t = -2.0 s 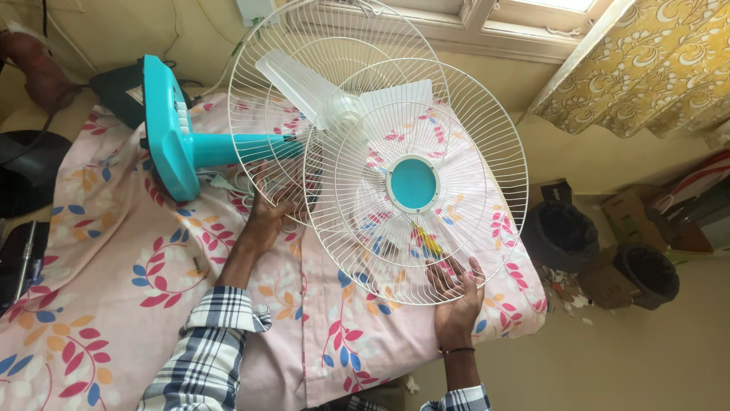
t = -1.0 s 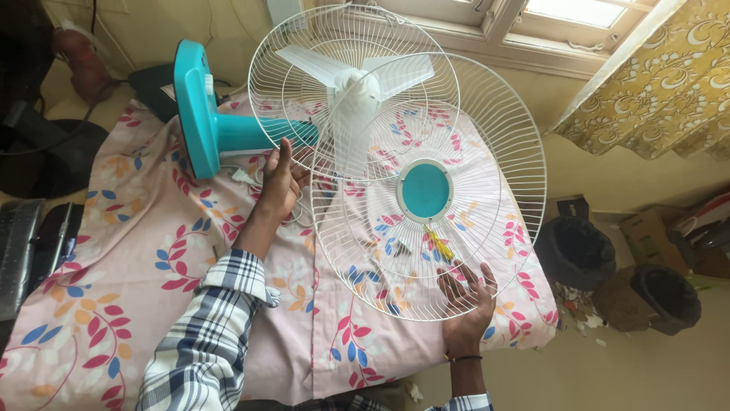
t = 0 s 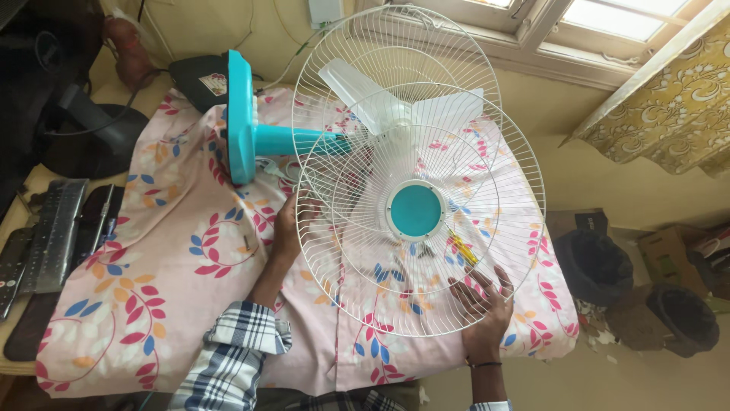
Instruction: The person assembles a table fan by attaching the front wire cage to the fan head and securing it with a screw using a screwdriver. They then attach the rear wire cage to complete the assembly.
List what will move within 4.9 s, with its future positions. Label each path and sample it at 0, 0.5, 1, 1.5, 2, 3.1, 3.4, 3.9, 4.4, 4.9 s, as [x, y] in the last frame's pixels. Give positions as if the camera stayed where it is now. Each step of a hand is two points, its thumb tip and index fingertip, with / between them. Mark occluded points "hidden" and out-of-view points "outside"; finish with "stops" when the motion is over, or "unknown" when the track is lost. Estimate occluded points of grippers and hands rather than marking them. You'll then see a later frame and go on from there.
teal and white table fan: [348, 140] [342, 145] [342, 145] [342, 145] [340, 144] [343, 144] [343, 151] [346, 152] [338, 151] [338, 151]
front wire cage with teal center cap: [415, 210] [434, 202] [424, 209] [426, 209] [436, 204] [438, 203] [440, 205] [432, 207] [418, 172] [355, 164]
left hand: [314, 205]/[313, 193] [280, 202]/[284, 191] [287, 228]/[290, 217] [310, 216]/[298, 202] [343, 198]/[334, 185] [307, 178]/[322, 175] [305, 180]/[318, 190] [311, 199]/[317, 197] [279, 228]/[290, 217] [261, 234]/[273, 208]
right hand: [490, 286]/[497, 267] [494, 290]/[501, 272] [493, 290]/[500, 273] [493, 290]/[496, 274] [492, 291]/[497, 275] [498, 291]/[501, 272] [497, 294]/[503, 275] [496, 293]/[502, 274] [472, 276]/[485, 263] [435, 255]/[449, 239]

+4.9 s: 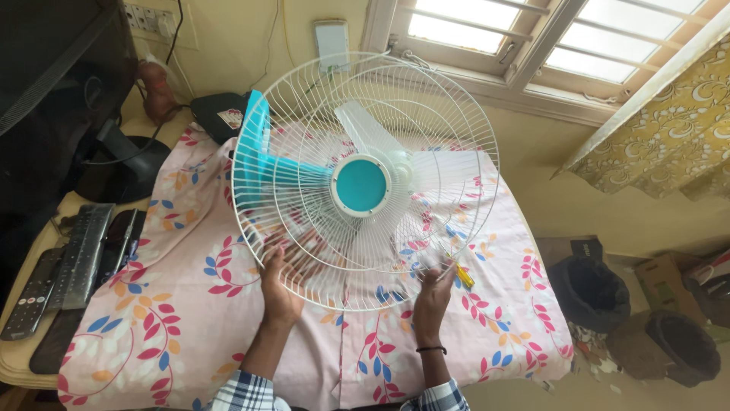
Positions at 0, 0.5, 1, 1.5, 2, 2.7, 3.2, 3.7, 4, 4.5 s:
front wire cage with teal center cap: [362, 185] [351, 148] [390, 134] [472, 124] [426, 142] [404, 181] [409, 179] [398, 178] stops
left hand: [277, 247]/[287, 225] [288, 237]/[279, 203] [361, 271]/[335, 214] [367, 185]/[372, 187] [347, 171]/[352, 172] [300, 196]/[295, 197] [306, 192]/[296, 187] [307, 195]/[294, 177] [312, 197]/[292, 178] [311, 190]/[291, 171]
right hand: [436, 268]/[448, 254] [355, 261]/[359, 244] [377, 244]/[374, 225] [407, 253]/[423, 231] [387, 279]/[404, 249] [497, 240]/[494, 228] [498, 214]/[492, 213] [477, 220]/[490, 211] [480, 221]/[490, 210] [476, 223]/[486, 219]

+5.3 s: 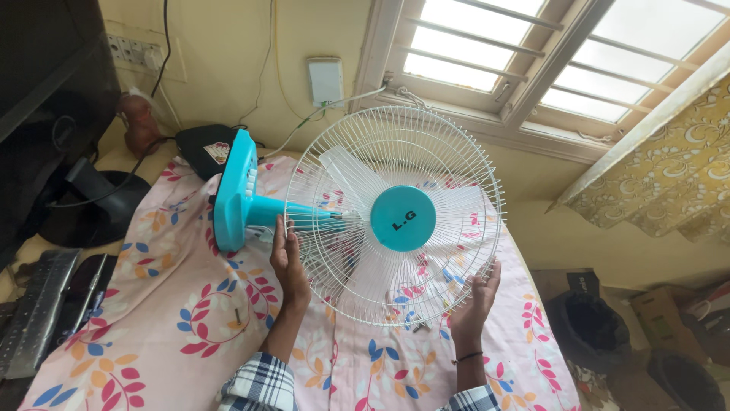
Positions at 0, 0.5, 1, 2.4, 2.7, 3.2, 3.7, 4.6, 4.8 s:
left hand: [290, 234]/[279, 215] [279, 236]/[283, 218] [301, 239]/[282, 216] [301, 237]/[282, 216] [302, 237]/[284, 216] [298, 231]/[283, 210] [296, 235]/[282, 216] [310, 246]/[289, 229] [295, 234]/[287, 213]

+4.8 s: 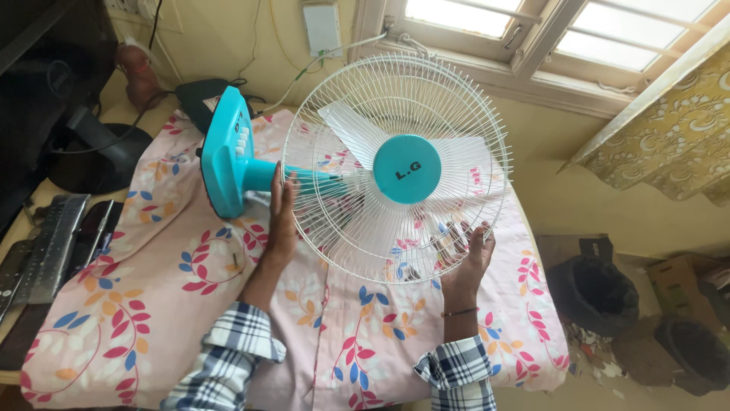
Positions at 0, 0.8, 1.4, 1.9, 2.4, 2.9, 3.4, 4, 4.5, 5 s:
teal and white table fan: [342, 180] [339, 174] [340, 186] [347, 212] [350, 209] stops
front wire cage with teal center cap: [406, 169] [410, 125] [421, 131] [430, 140] [412, 131] [408, 132] [379, 118] stops
small white wing screw knob: [412, 272] [412, 272] [412, 272] [412, 272] [412, 272] [412, 272] [412, 272] [412, 272] [415, 273] [367, 224]
left hand: [285, 184]/[279, 165] [319, 184]/[311, 171] [318, 191]/[313, 182] [325, 233]/[327, 202] [332, 234]/[321, 214] [330, 230]/[328, 202] stops
right hand: [482, 231]/[481, 219] [502, 183]/[471, 175] [523, 186]/[493, 183] [546, 190]/[510, 180] [520, 140]/[490, 131] [528, 143]/[499, 146] [521, 166]/[504, 171] [461, 214]/[462, 208] [414, 275]/[418, 268] [366, 224]/[375, 216]

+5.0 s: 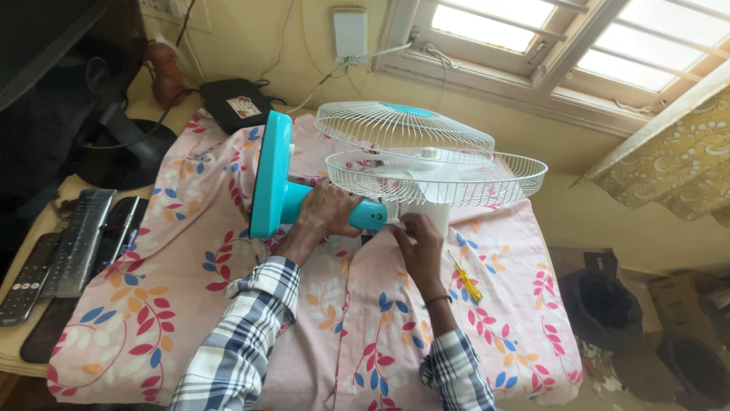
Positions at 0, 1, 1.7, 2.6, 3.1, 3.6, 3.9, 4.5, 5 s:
small white wing screw knob: [394, 226] [372, 209] [373, 215] stops
right hand: [394, 227]/[403, 219] [375, 216]/[375, 206] [372, 220]/[377, 205] [371, 213]/[377, 211] [375, 212]/[375, 213] [372, 215]/[382, 225] [396, 211]/[397, 228] [387, 212]/[385, 235] [371, 214]/[379, 221]

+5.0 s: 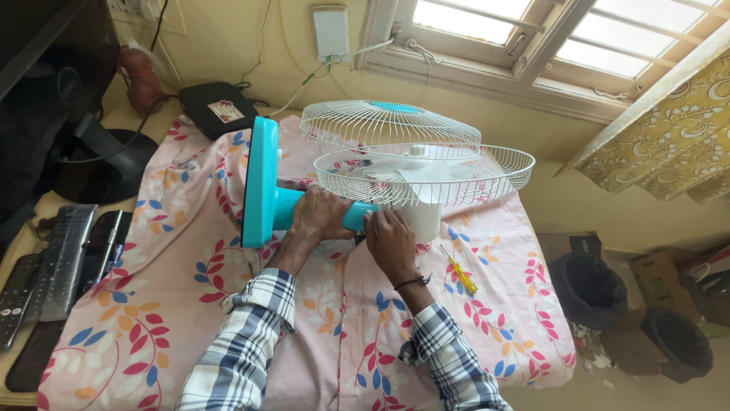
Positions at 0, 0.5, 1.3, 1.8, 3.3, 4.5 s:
left hand: [353, 234]/[343, 212] [351, 234]/[342, 212] [353, 235]/[344, 212] [353, 234]/[343, 215] [313, 301]/[313, 276] [302, 243]/[310, 240]
right hand: [366, 216]/[374, 223] [387, 220]/[388, 208] [383, 226]/[386, 209] [368, 220]/[372, 217] [368, 213]/[371, 204] [311, 243]/[305, 223]

